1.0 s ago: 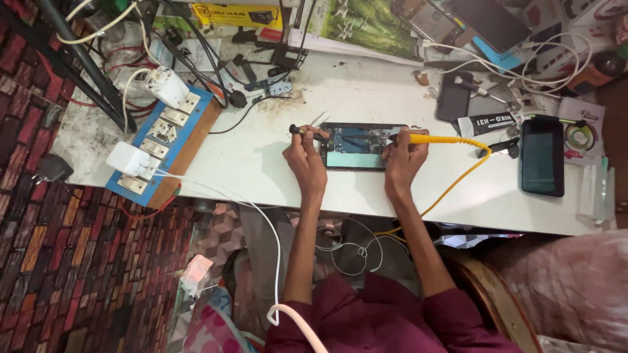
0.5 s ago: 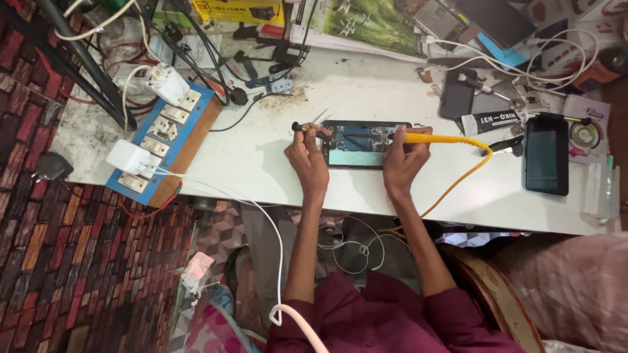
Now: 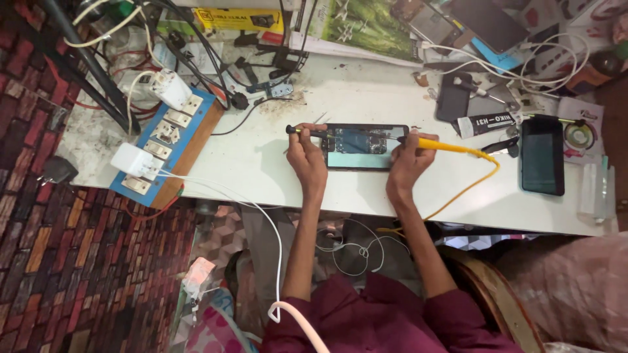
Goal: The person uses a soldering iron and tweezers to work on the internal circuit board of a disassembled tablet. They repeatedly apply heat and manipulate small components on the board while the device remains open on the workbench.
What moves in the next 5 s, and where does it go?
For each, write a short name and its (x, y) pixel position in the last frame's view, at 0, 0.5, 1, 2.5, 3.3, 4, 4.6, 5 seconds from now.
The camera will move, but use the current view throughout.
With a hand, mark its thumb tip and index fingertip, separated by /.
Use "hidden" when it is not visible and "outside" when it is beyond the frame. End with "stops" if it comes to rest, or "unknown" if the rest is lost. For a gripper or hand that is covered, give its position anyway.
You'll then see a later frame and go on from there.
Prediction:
yellow soldering iron: (426, 143) (423, 146) (414, 144) (406, 139) (398, 132) (415, 142) stops
small black and yellow screwdriver: (304, 131) (306, 129) (307, 130) (308, 126) (302, 122) (309, 118) stops
left hand: (305, 129)/(316, 129) (307, 126)/(316, 127) (307, 124)/(319, 128) (307, 124)/(319, 127) (303, 118)/(312, 121) stops
right hand: (413, 130)/(413, 137) (410, 132)/(411, 140) (400, 132)/(403, 141) (394, 129)/(399, 138) (388, 117)/(391, 128) (406, 131)/(406, 141) (400, 132)/(401, 141) (399, 132)/(399, 140)

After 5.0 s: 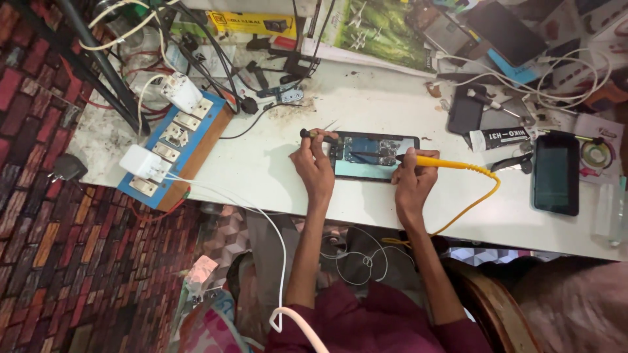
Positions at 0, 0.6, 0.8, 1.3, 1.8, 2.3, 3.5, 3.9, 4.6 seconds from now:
yellow soldering iron: (422, 161) (414, 163) (399, 153) (416, 153) (455, 180) (466, 174) (461, 178) (461, 182) (449, 178)
right hand: (411, 150)/(410, 157) (403, 150)/(406, 158) (383, 143)/(391, 155) (403, 139)/(407, 147) (447, 165)/(445, 174) (457, 161)/(456, 169) (453, 163)/(449, 173) (453, 166)/(448, 177) (438, 165)/(438, 174)

